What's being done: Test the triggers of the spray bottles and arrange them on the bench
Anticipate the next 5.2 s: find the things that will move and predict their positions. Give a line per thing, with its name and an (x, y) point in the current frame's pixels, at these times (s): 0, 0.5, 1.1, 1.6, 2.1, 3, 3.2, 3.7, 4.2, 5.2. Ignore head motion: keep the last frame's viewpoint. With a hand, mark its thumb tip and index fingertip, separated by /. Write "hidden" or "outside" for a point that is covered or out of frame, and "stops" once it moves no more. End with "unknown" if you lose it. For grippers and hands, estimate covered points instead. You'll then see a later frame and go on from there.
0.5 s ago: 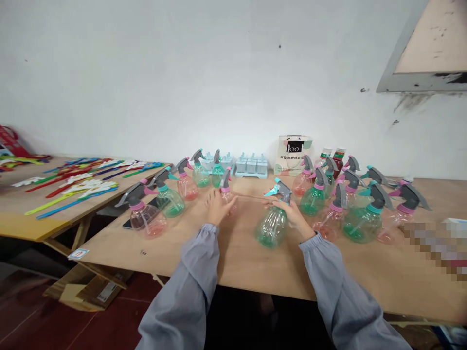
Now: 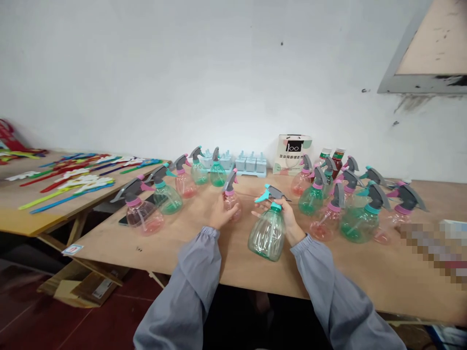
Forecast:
green spray bottle with teal trigger: (269, 228) (267, 231) (268, 232) (266, 228) (269, 226) (284, 192) (283, 180) stops
pink spray bottle with grey head: (231, 200) (231, 200) (232, 200) (232, 201) (232, 201) (232, 199) (233, 200) (234, 201) (260, 210) (269, 211)
green spray bottle with grey head: (217, 171) (217, 171) (217, 171) (217, 171) (217, 171) (217, 171) (217, 171) (217, 171) (217, 171) (220, 182)
left hand: (238, 204)/(230, 192) (237, 204)/(230, 191) (238, 204)/(230, 191) (238, 204)/(230, 191) (238, 204)/(230, 191) (238, 203)/(230, 191) (238, 204)/(230, 191) (240, 205)/(232, 191) (260, 221)/(255, 202) (227, 184)/(225, 175)
right hand: (273, 201)/(266, 196) (271, 202)/(266, 205) (274, 204)/(266, 200) (274, 201)/(268, 200) (277, 200)/(273, 202) (272, 197)/(291, 188) (274, 187)/(291, 179) (275, 186)/(291, 181) (250, 199)/(258, 180) (262, 194)/(261, 189)

